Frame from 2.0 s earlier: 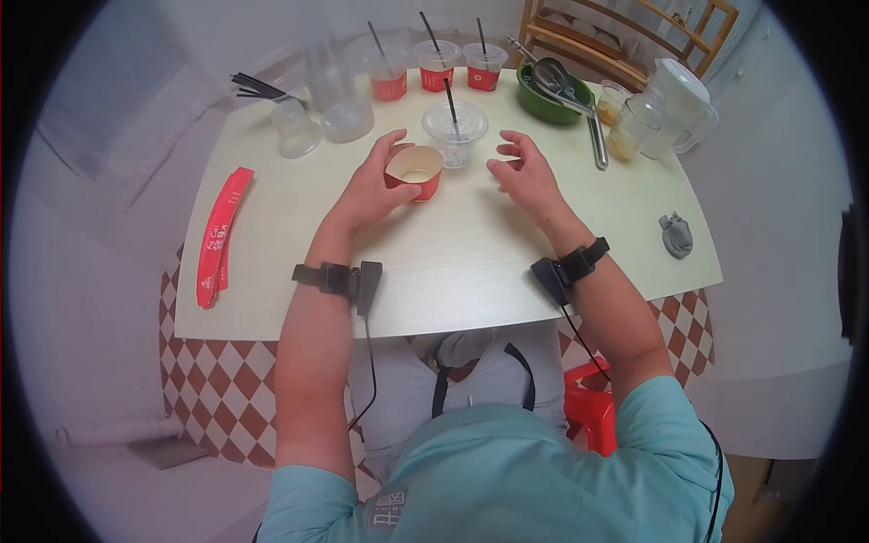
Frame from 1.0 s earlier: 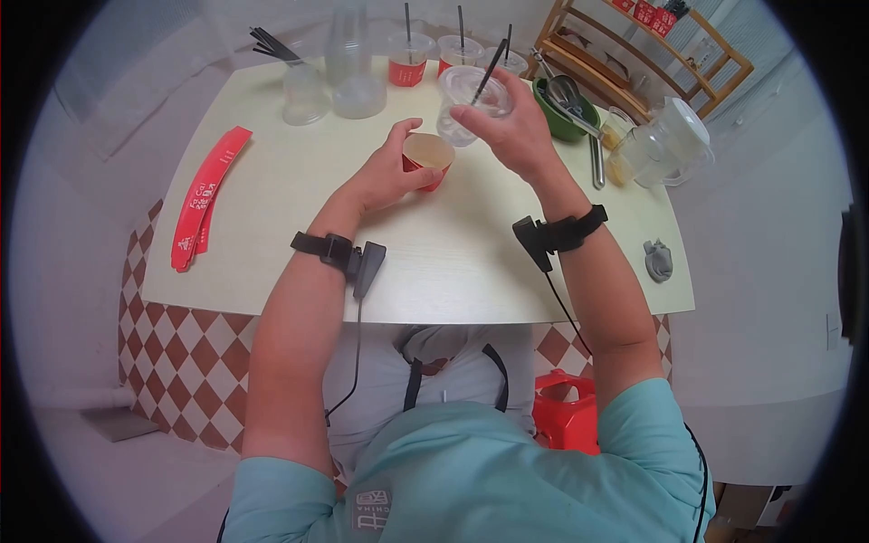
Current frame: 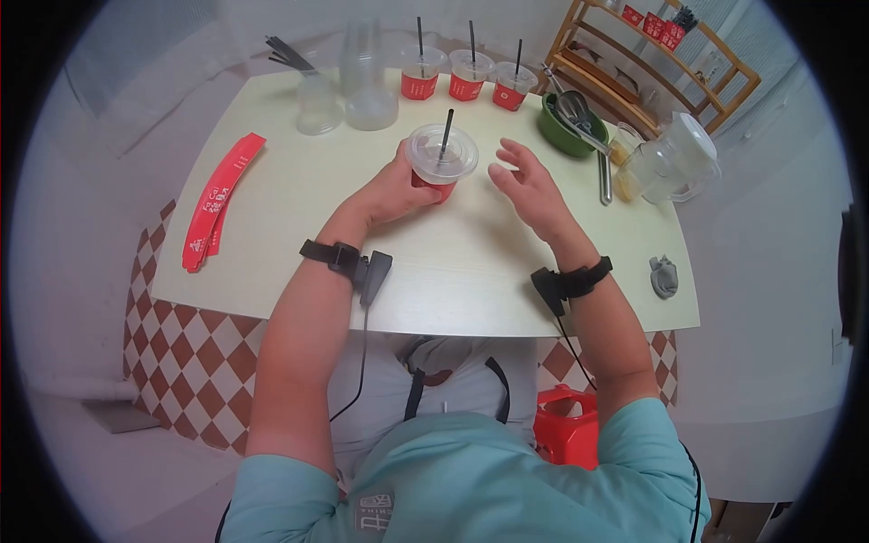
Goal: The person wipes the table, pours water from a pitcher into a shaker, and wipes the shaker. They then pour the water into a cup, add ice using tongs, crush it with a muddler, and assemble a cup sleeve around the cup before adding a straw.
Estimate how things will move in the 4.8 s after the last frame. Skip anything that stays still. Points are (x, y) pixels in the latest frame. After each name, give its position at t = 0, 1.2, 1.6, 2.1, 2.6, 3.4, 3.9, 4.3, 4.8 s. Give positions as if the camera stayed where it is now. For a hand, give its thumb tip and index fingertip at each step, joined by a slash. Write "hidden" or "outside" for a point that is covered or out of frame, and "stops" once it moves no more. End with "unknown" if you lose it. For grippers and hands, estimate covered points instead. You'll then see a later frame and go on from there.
red paper cup sleeve: (434, 185) (506, 124) stops
clear lidded cup with black straw: (440, 162) (514, 106) stops
clear plastic cup: (318, 99) (318, 99) (318, 99) (318, 99) (315, 99) (452, 110) (488, 167) (469, 160) (476, 162)
left hand: (443, 195)/(426, 141) (509, 127)/(512, 97) (504, 127)/(498, 98) (367, 97)/(359, 100) (323, 85)/(296, 65) (427, 109)/(428, 108) (507, 192)/(485, 149) (485, 180)/(467, 142) (489, 180)/(470, 142)
right hand: (488, 170)/(502, 145) (529, 174)/(523, 180) (529, 175)/(522, 179) (532, 168)/(531, 190) (536, 166)/(533, 191) (529, 173)/(519, 187) (516, 185)/(510, 176) (557, 161)/(556, 172) (589, 138)/(599, 144)

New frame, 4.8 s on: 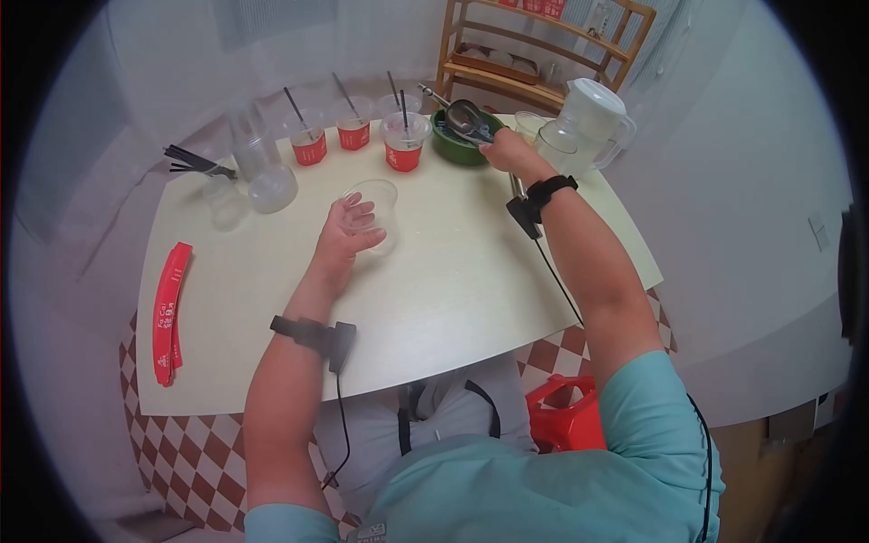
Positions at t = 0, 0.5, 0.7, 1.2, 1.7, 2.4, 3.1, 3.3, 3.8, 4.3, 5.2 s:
metal tongs: (475, 134) (475, 132) (475, 131) (490, 120) (428, 198) (482, 133) (425, 198) (482, 129) (475, 133) (442, 162) (479, 136)
right hand: (483, 144)/(497, 145) (501, 141)/(506, 141) (500, 140)/(506, 139) (511, 134)/(516, 140) (460, 213)/(461, 210) (500, 144)/(505, 146) (462, 205)/(461, 196) (498, 145)/(502, 145) (496, 142)/(501, 144) (483, 174)/(482, 177) (485, 141)/(501, 140)

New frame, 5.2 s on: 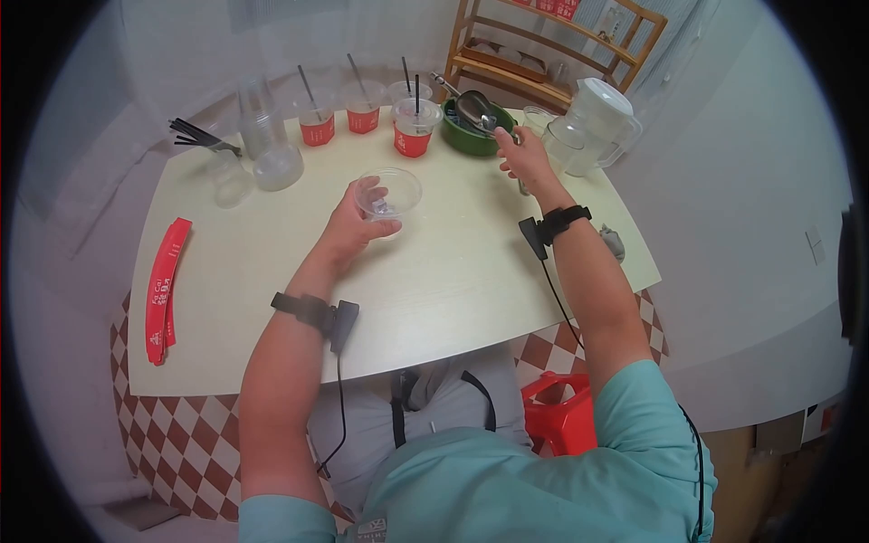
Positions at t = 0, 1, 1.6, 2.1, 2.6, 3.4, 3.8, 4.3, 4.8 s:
steel muddler with black tip: (523, 181) (523, 181) (523, 181) (523, 181) (536, 153) (542, 184) (405, 183) (381, 173) (385, 170)
right hand: (497, 130)/(511, 131) (509, 211)/(504, 214) (436, 202)/(434, 191) (562, 132)/(596, 131) (530, 171)/(554, 173) (595, 164)/(595, 158) (451, 146)/(456, 135) (379, 164)/(396, 145) (423, 113)/(429, 122)

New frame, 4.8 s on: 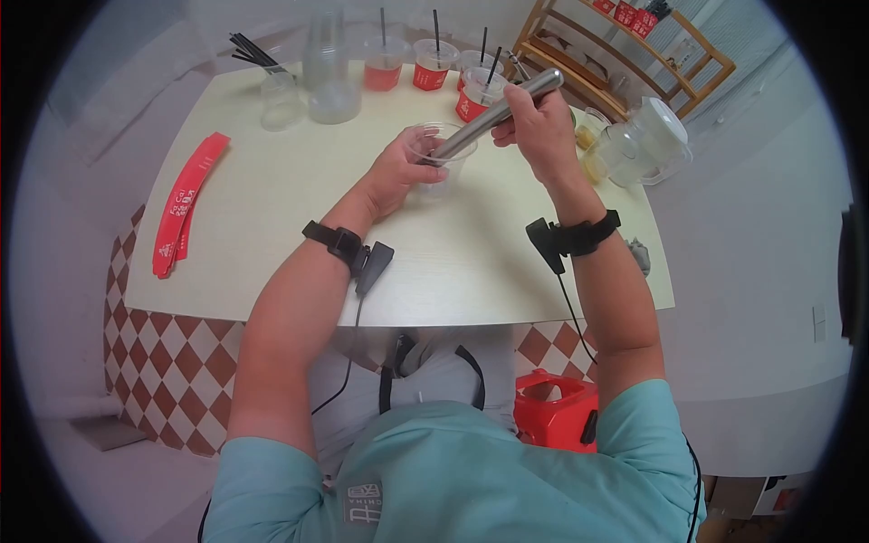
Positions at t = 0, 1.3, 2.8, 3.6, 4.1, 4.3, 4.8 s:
steel muddler with black tip: (494, 117) (488, 119) (579, 153) stops
clear shaker with yellow liquid: (610, 153) (610, 153) (610, 153) (610, 153) (611, 156) (610, 155) (617, 196)
small clear shaker cap: (637, 133) (637, 133) (637, 133) (637, 133) (637, 133) (636, 132) (648, 172)
left hand: (445, 175)/(443, 130) (446, 176)/(439, 122) (447, 188)/(437, 124) (425, 191)/(441, 132) (435, 192)/(444, 132) (429, 192)/(444, 134) (412, 162)/(421, 130)
right hand: (512, 82)/(512, 92) (473, 108)/(492, 103) (577, 176)/(589, 176) (571, 176)/(582, 173) (613, 141)/(644, 149) (611, 133)/(639, 139) (620, 179)/(646, 179)

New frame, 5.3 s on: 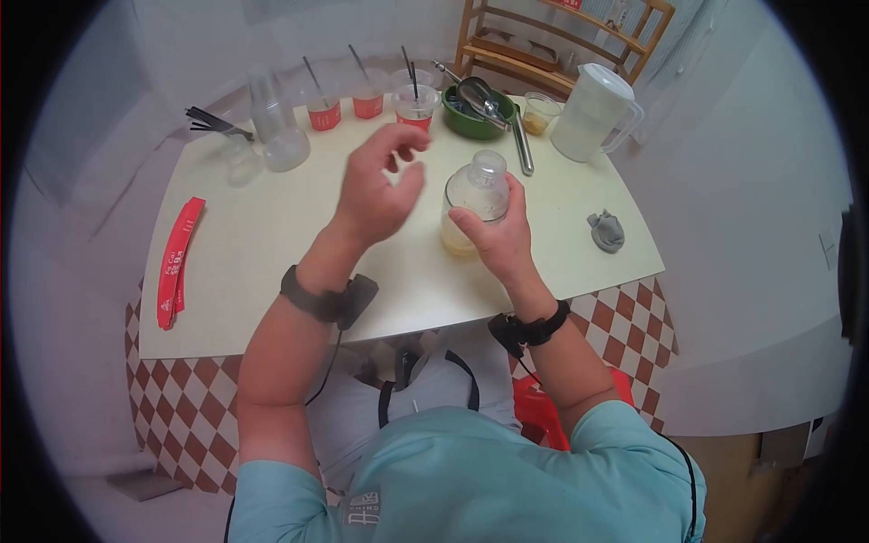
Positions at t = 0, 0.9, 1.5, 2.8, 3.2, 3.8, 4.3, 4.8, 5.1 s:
clear shaker with yellow liquid: (471, 212) (452, 196) (459, 161) (455, 147) (454, 152) (453, 160) (451, 206) (447, 219) (452, 222)
small clear shaker cap: (487, 168) (314, 159) (336, 172) hidden hidden (336, 176) (327, 170) (446, 168) (459, 174)
left hand: (410, 164)/(414, 141) (305, 158)/(315, 142) (334, 169)/(343, 156) unknown
right hand: (454, 212)/(498, 175) (430, 199)/(463, 155) (437, 191)/(437, 136) (442, 178)/(417, 133) unknown

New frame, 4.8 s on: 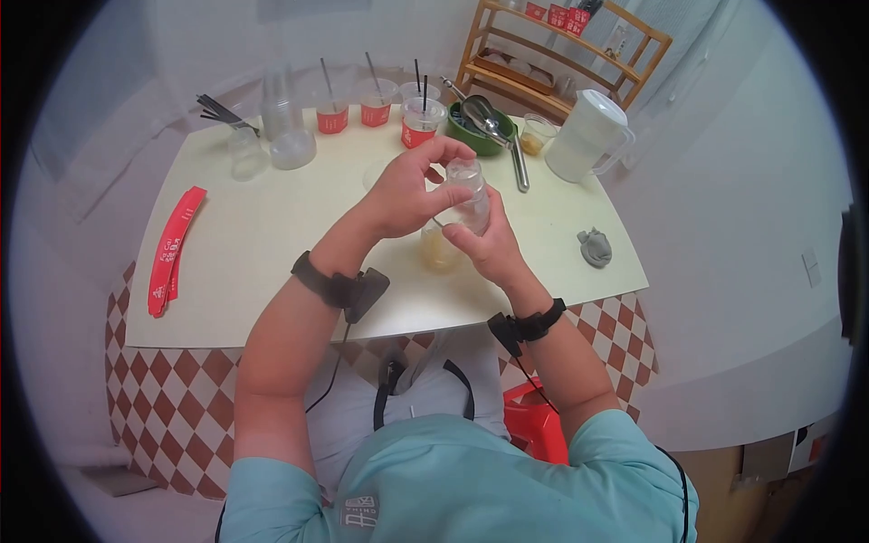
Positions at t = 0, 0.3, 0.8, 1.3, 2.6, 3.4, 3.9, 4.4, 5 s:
clear plastic cup: (377, 176) (377, 176) (377, 176) (377, 176) (391, 192) stops
clear shaker with yellow liquid: (451, 225) (456, 228) (504, 235) (562, 190) (552, 157) stops
small clear shaker cap: (463, 174) (473, 180) (529, 198) (584, 162) (570, 129) stops
clear plastic cup lid: hidden hidden hidden hidden (295, 145) (295, 145) (299, 143) (302, 140) (407, 173)
left hand: (467, 191)/(467, 158) (476, 201)/(478, 165) (372, 147)/(373, 146) (325, 158)/(316, 178) (354, 170)/(355, 176) (301, 132)/(290, 123) (312, 146)/(297, 133) (316, 136)/(301, 126) (414, 194)/(406, 159)
right hand: (447, 229)/(472, 183) (447, 229)/(471, 183) (496, 238)/(525, 201) (558, 170)/(584, 170) (424, 183)/(419, 184) (432, 176)/(428, 186) stops

